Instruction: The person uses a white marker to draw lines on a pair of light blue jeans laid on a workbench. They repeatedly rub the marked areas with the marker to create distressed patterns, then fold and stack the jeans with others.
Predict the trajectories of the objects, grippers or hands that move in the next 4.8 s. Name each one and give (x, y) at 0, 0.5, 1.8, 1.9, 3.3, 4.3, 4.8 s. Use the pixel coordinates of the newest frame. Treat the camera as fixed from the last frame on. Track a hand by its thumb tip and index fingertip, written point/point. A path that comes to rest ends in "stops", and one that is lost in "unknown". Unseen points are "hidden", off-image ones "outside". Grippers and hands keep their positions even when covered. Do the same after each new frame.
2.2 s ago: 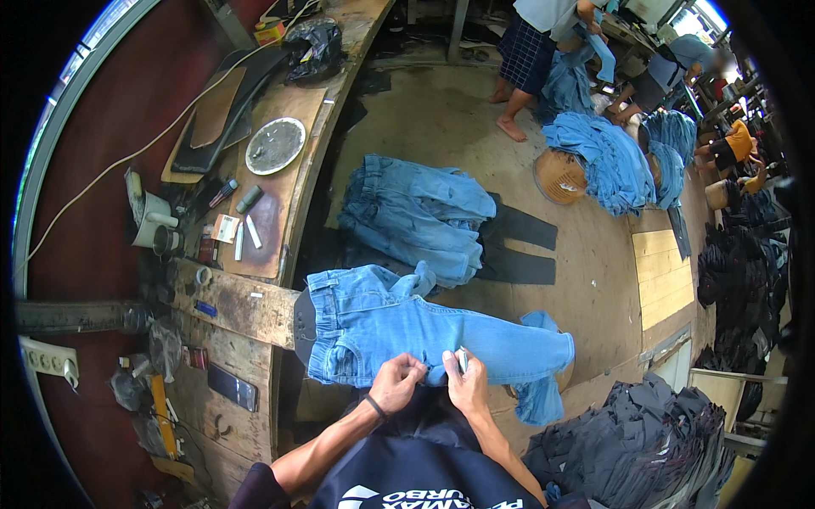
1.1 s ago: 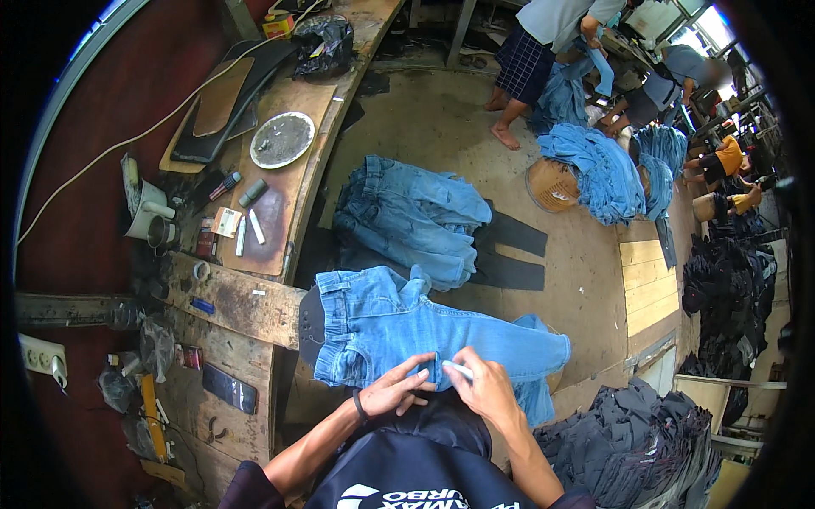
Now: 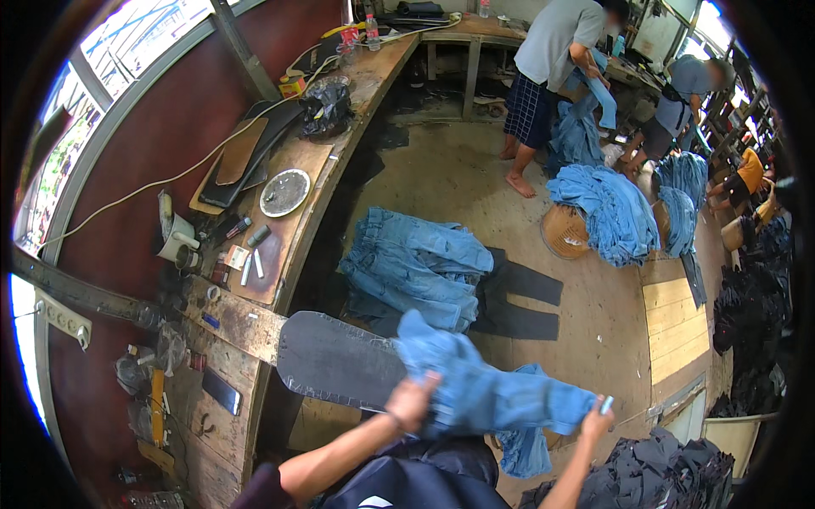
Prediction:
light blue jeans: (484, 388) (570, 350) (540, 444) (542, 449) (512, 388) (424, 385) (417, 378)
white marker: (606, 405) (647, 420) (555, 486) (561, 489) (553, 390) (501, 404) (504, 398)
left hand: (435, 369)/(439, 373) (551, 296)/(539, 296) (506, 477)/(508, 464) (510, 484)/(510, 473) (484, 402)/(486, 369) (385, 366)/(396, 364) (370, 374)/(372, 353)
right hand: (602, 395)/(595, 408) (641, 413)/(638, 424) (554, 471)/(548, 478) (559, 478)/(552, 485) (532, 380)/(547, 372) (500, 395)/(514, 395) (499, 386)/(512, 394)

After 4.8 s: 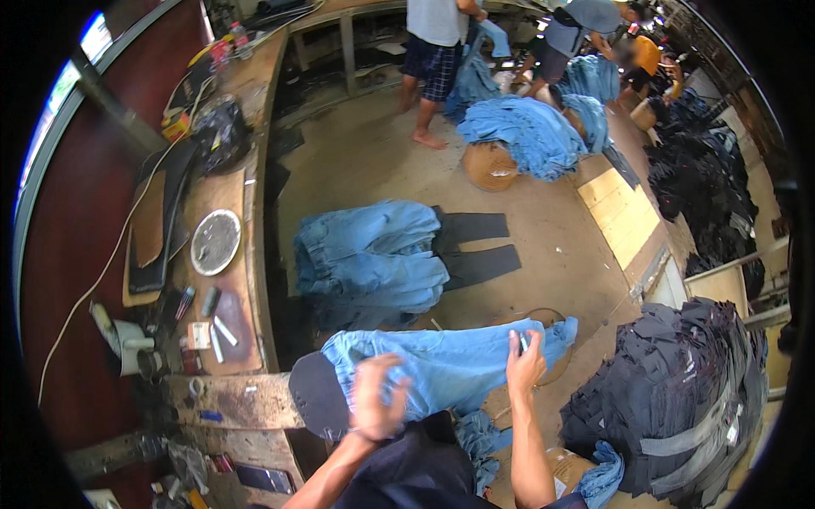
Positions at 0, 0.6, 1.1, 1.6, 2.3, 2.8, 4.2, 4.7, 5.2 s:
light blue jeans: (443, 364) (420, 370) (410, 376) (403, 374) stops
white marker: (523, 341) (508, 329) (415, 401) (391, 388) stops
left hand: (403, 385)/(396, 364) (395, 374)/(379, 339) (393, 370)/(390, 350) (392, 357)/(387, 353) stops
right hand: (514, 333)/(527, 334) (496, 318)/(509, 318) (409, 401)/(415, 384) (388, 382)/(386, 363) (389, 383)/(388, 364) (390, 384)/(389, 364) (393, 383)/(393, 364) (395, 385)/(397, 367) (390, 387)/(390, 369)

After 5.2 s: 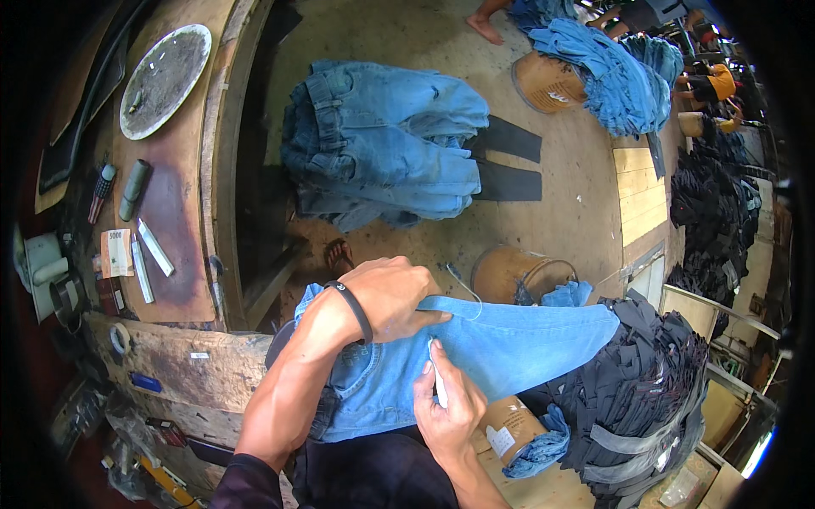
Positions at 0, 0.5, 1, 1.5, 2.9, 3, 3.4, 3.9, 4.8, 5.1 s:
white marker: (438, 374) (444, 386) (444, 387) (447, 383) (452, 384) (457, 379) (556, 364) (544, 311) (508, 359) (502, 390)
left hand: (440, 321)/(426, 304) (444, 322)/(430, 304) (442, 319)/(433, 303) (444, 319)/(431, 300) (442, 317)/(429, 302) (444, 319)/(431, 304) (440, 331)/(438, 300) (323, 323)/(292, 267) (518, 310)/(488, 300) (520, 304)/(488, 296)
right hand: (429, 365)/(439, 343) (436, 373)/(448, 353) (436, 375)/(445, 354) (437, 379)/(446, 358) (444, 376)/(453, 356) (448, 375)/(458, 354) (550, 358)/(558, 345) (536, 313)/(547, 295) (501, 351)/(514, 329) (494, 381)/(507, 361)

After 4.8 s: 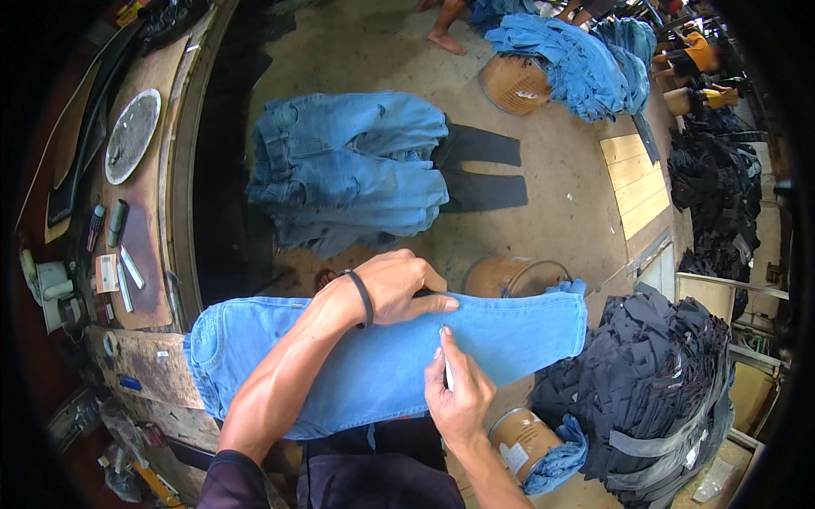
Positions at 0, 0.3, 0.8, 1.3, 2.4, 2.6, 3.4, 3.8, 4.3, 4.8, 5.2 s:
light blue jeans: (388, 359) (392, 360) (393, 359) (393, 359) (392, 359) (391, 360) (390, 360) (389, 359) (387, 361) (393, 351) (396, 339)
white marker: (447, 363) (447, 398) (452, 370) (454, 378) (456, 383) (456, 388) (449, 376) (448, 391) (449, 392) (483, 344) (478, 335)
left hand: (452, 308)/(425, 302) (453, 302)/(424, 297) (453, 300)/(424, 296) (452, 301)/(432, 296) (452, 303)/(433, 297) (452, 302)/(436, 294) (452, 298)/(431, 292) (453, 300)/(432, 294) (454, 300)/(435, 294) (226, 353)/(195, 353) (216, 295)/(220, 289)
right hand: (442, 355)/(448, 328) (441, 389)/(448, 365) (446, 360)/(453, 337) (445, 377)/(453, 356) (450, 383)/(458, 362) (449, 377)/(459, 354) (443, 372)/(449, 349) (441, 379)/(447, 356) (441, 386)/(447, 364) (476, 343)/(483, 332) (472, 334)/(472, 322)

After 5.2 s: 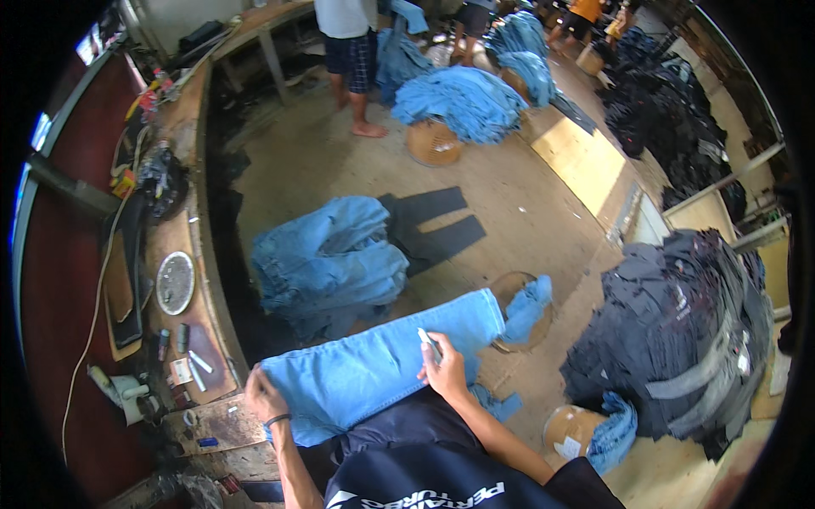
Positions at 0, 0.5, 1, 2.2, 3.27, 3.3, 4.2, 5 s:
light blue jeans: (376, 363) (375, 367) (380, 366) (409, 348) stops
white marker: (429, 344) (427, 345) (433, 341) (441, 356) (434, 370) (436, 368) (426, 367) (432, 362)
left hand: (261, 365)/(262, 363) (262, 371)/(262, 368) (308, 337)/(301, 347) (400, 380)/(400, 373) (402, 381)/(406, 379) (400, 383)/(406, 382) (401, 387)/(405, 381) (396, 389)/(399, 382)
right hand: (422, 344)/(424, 338) (421, 347)/(421, 340) (427, 345)/(426, 338) (417, 353)/(436, 368) (421, 360)/(432, 375) (421, 359)/(433, 374) (405, 374)/(410, 375) (413, 369)/(416, 374)

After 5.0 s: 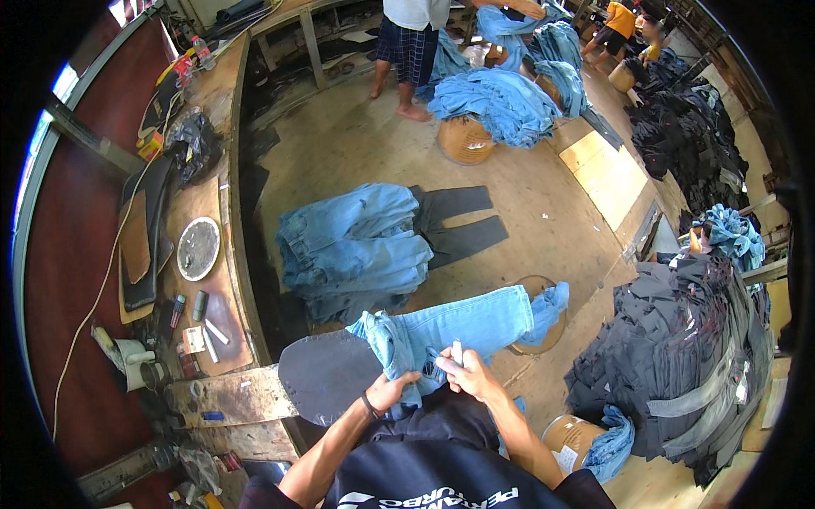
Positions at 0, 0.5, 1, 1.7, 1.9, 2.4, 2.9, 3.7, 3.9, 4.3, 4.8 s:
light blue jeans: (436, 336) (437, 333) (437, 334) (437, 336) (439, 334) (438, 341) (392, 353) (381, 351) stops
white marker: (457, 352) (456, 364) (451, 360) (455, 366) (459, 355) (479, 335) (440, 339) (402, 354) (390, 365) (395, 364) (397, 364)
left hand: (417, 376)/(420, 370) (429, 368)/(432, 356) (426, 369)/(427, 358) (416, 382)/(420, 373) (413, 379)/(420, 368) (402, 368)/(396, 350) (322, 358)/(337, 351) (340, 360)/(358, 360) (360, 379)/(358, 368) (340, 383)/(346, 360) (345, 371)/(356, 364)
right hand: (438, 358)/(440, 364) (438, 371)/(442, 370) (436, 368)/(438, 372) (444, 369)/(453, 361) (445, 364)/(457, 363) (463, 332)/(474, 333) (433, 335)/(439, 339) (385, 346)/(398, 359) (368, 361)/(381, 383) (376, 361)/(377, 381) (379, 362)/(381, 379)

